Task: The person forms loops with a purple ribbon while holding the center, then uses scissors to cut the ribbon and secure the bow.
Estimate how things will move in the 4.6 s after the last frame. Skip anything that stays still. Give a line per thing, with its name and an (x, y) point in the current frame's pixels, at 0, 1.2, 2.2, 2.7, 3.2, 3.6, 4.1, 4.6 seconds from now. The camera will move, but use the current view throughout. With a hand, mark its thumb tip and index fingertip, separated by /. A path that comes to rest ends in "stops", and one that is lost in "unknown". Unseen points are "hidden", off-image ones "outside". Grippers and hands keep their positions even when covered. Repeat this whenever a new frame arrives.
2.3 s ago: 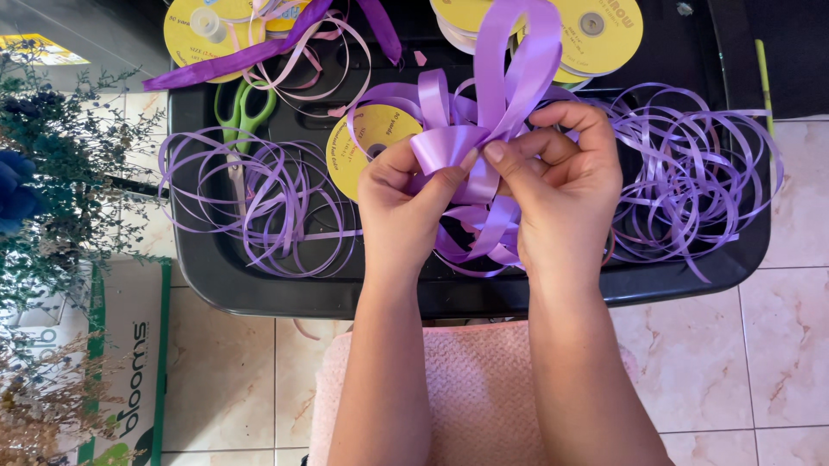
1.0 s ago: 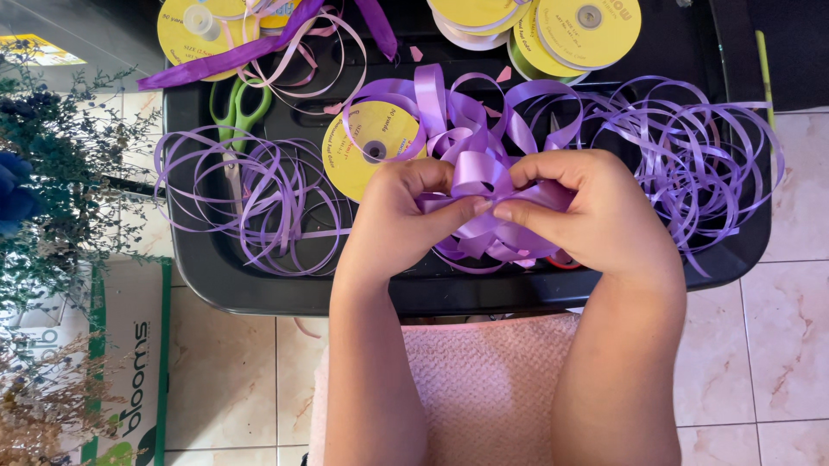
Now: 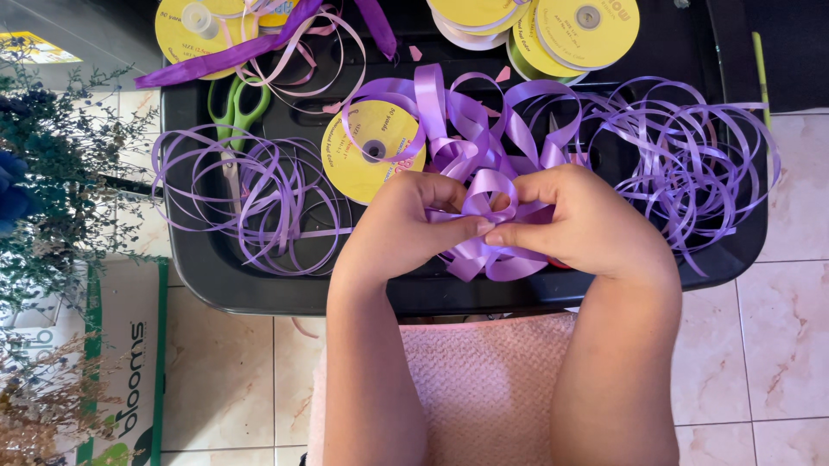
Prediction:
wide purple satin ribbon bow: (490, 217) (636, 191) (469, 147) (467, 145) (483, 140) (483, 139) (489, 177) (490, 214)
left hand: (486, 223)/(482, 230) (462, 163)/(473, 134) (447, 163)/(449, 174) (481, 180)/(467, 182) (497, 161)/(495, 153) (497, 157)/(493, 154) (459, 200)/(461, 154) (487, 193)/(479, 209)
right hand: (486, 240)/(489, 234) (683, 202)/(670, 155) (488, 159)/(490, 130) (495, 161)/(507, 137) (510, 159)/(540, 158) (501, 165)/(513, 144) (521, 178)/(559, 107) (507, 223)/(515, 158)

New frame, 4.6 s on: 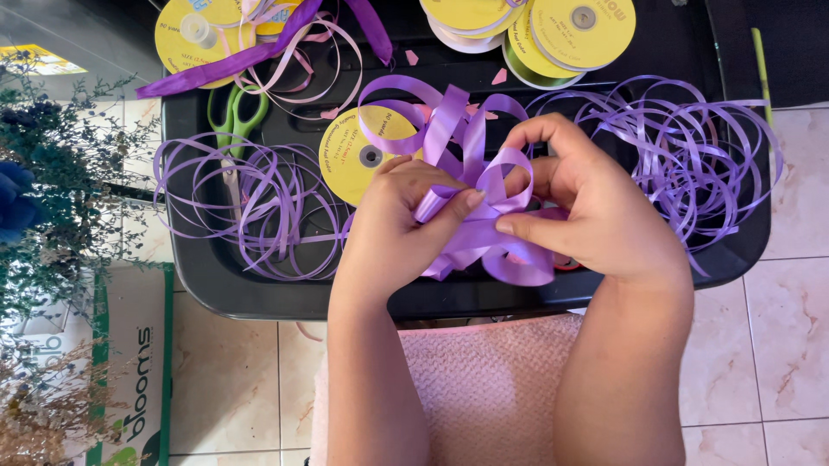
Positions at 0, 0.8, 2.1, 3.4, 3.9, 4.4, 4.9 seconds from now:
wide purple satin ribbon bow: (484, 216) (489, 219) (417, 160) (453, 147) (464, 147) (493, 203) (495, 211)
left hand: (481, 195)/(474, 211) (493, 233)/(481, 228) (415, 174)/(396, 201) (450, 163)/(433, 190) (465, 166)/(425, 198) (485, 219)/(483, 205) (487, 210)/(483, 220)
right hand: (502, 225)/(508, 160) (503, 231)/(507, 166) (655, 183)/(639, 158) (471, 161)/(512, 119) (479, 155)/(532, 123) (530, 181)/(551, 107) (500, 232)/(507, 207)

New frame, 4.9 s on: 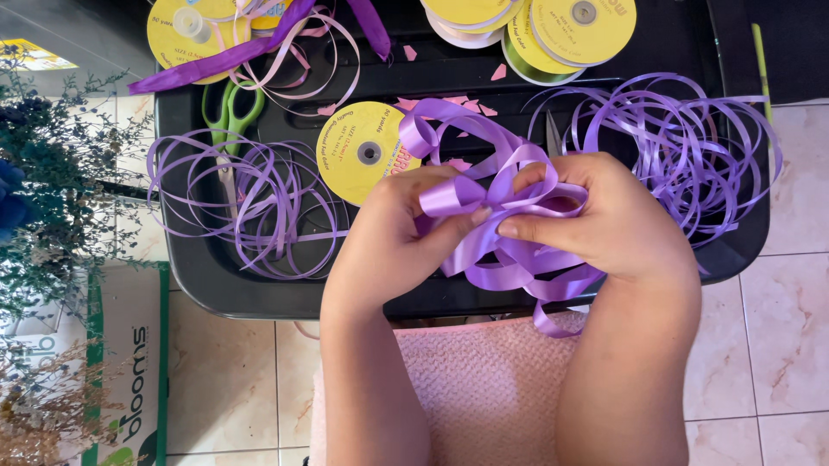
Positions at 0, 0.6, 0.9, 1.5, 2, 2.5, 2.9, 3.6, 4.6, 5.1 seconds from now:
wide purple satin ribbon bow: (495, 210) (493, 211) (497, 225) (616, 177) (602, 175) (619, 189) (533, 171) (482, 158) (501, 157) (479, 168)
left hand: (487, 209)/(483, 219) (487, 216)/(474, 227) (472, 238)/(458, 248) (423, 192)/(406, 91) (491, 211)/(490, 184) (381, 162)/(393, 152) (441, 149)/(436, 152) (432, 164)/(419, 136) (443, 160)/(444, 145) (434, 180)/(448, 182)
right hand: (500, 231)/(506, 205) (495, 233)/(495, 212) (499, 255)/(508, 237) (684, 184)/(715, 73) (632, 176)/(624, 122) (671, 187)/(659, 116) (570, 177)/(574, 157) (491, 185)/(484, 161) (518, 168)/(527, 146) (483, 187)/(489, 154)

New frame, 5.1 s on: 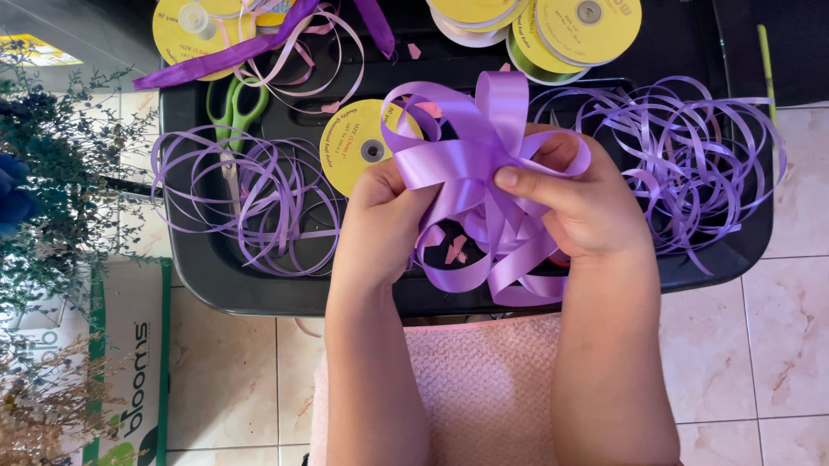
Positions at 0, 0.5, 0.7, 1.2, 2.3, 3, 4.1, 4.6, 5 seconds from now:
wide purple satin ribbon bow: (482, 166) (494, 145) (474, 146) (468, 139) (470, 152) (469, 148) (220, 193) (289, 201) (353, 259)
red-handled scissors: hidden hidden hidden hidden hidden hidden (564, 203) (567, 197) (563, 184)
left hand: (437, 177)/(450, 179) (425, 166)/(427, 148) (493, 203)/(480, 163) (475, 152)/(452, 188) (479, 169)/(440, 214) (487, 161)/(480, 161) (177, 215)/(161, 166) (274, 229)/(239, 149) (317, 264)/(277, 222)
right hand: (485, 184)/(492, 151) (508, 169)/(523, 138) (495, 167)/(505, 154) (487, 165)/(497, 147) (485, 174)/(514, 158) (493, 156)/(544, 103) (614, 133)/(617, 114) (574, 211)/(594, 182) (550, 207)/(567, 175)

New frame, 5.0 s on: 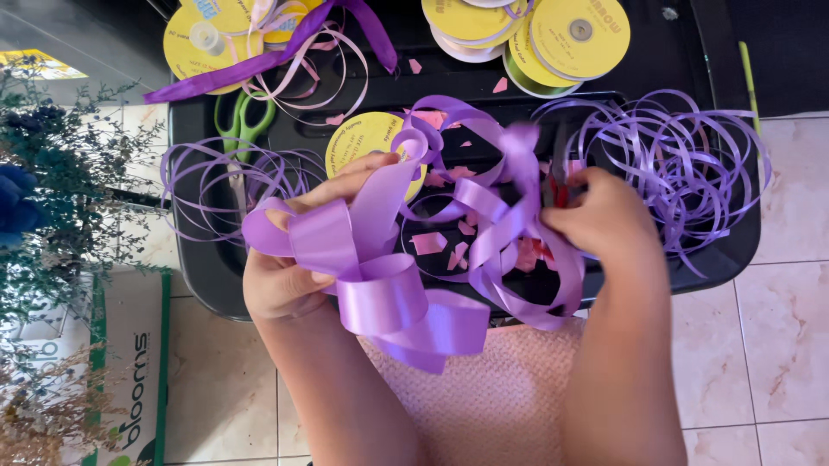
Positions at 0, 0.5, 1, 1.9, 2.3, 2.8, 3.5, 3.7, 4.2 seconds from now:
wide purple satin ribbon bow: (363, 265) (342, 324) (339, 289) (151, 400) (175, 391) (470, 262) (474, 253) (467, 236) (466, 231)
red-handled scissors: (560, 194) (594, 128) (511, 277) (468, 190) (481, 180) (494, 174) (488, 161) stops
left hand: (328, 270)/(293, 230) (314, 307)/(317, 291) (357, 281)/(321, 238) (186, 273)/(209, 360) (62, 375)/(127, 422) (456, 266)/(451, 265) (451, 260)/(458, 243) (431, 245)/(427, 249) (438, 240)/(443, 236)
right hand: (547, 216)/(563, 186) (570, 162)/(607, 111) (595, 284)/(480, 315) (493, 172)/(440, 209) (470, 178)/(465, 195) (500, 179)/(500, 160) (520, 217)/(496, 230) (506, 235)/(497, 219) (491, 213)/(506, 217)

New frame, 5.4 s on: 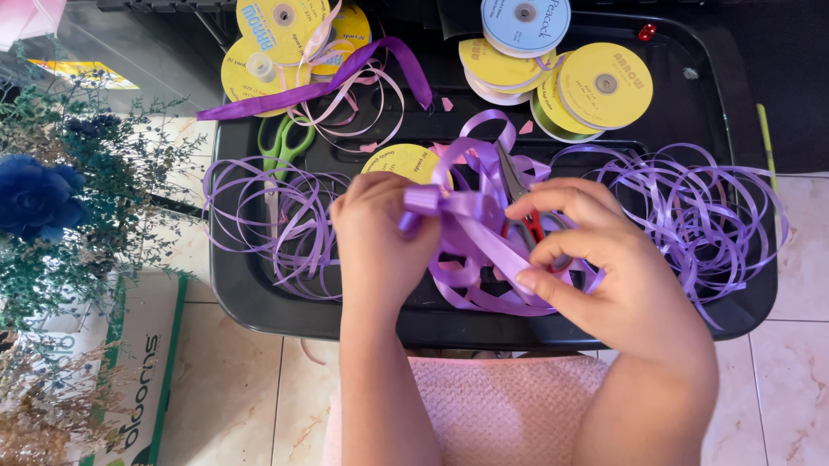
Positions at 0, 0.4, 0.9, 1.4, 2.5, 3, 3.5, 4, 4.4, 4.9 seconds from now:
wide purple satin ribbon bow: (460, 217) (444, 160) (495, 209) (480, 213) (480, 199) (472, 207) (484, 190) (523, 211) (527, 207) (529, 225)
left hand: (426, 216)/(421, 222) (421, 182)/(420, 163) (489, 223)/(501, 203) (474, 214)/(482, 181) (465, 202)/(467, 201) (464, 204)/(461, 200) (467, 186)/(468, 193) (513, 204)/(511, 208) (514, 206)/(513, 210) (523, 230)/(518, 215)
right hand: (516, 274)/(533, 289) (551, 305)/(527, 292) (520, 223)/(516, 220) (522, 268)/(502, 208) (500, 271)/(480, 204) (503, 272)/(471, 207) (525, 258)/(507, 245) (522, 220)/(527, 198) (512, 219)/(531, 202) (516, 237)/(529, 214)

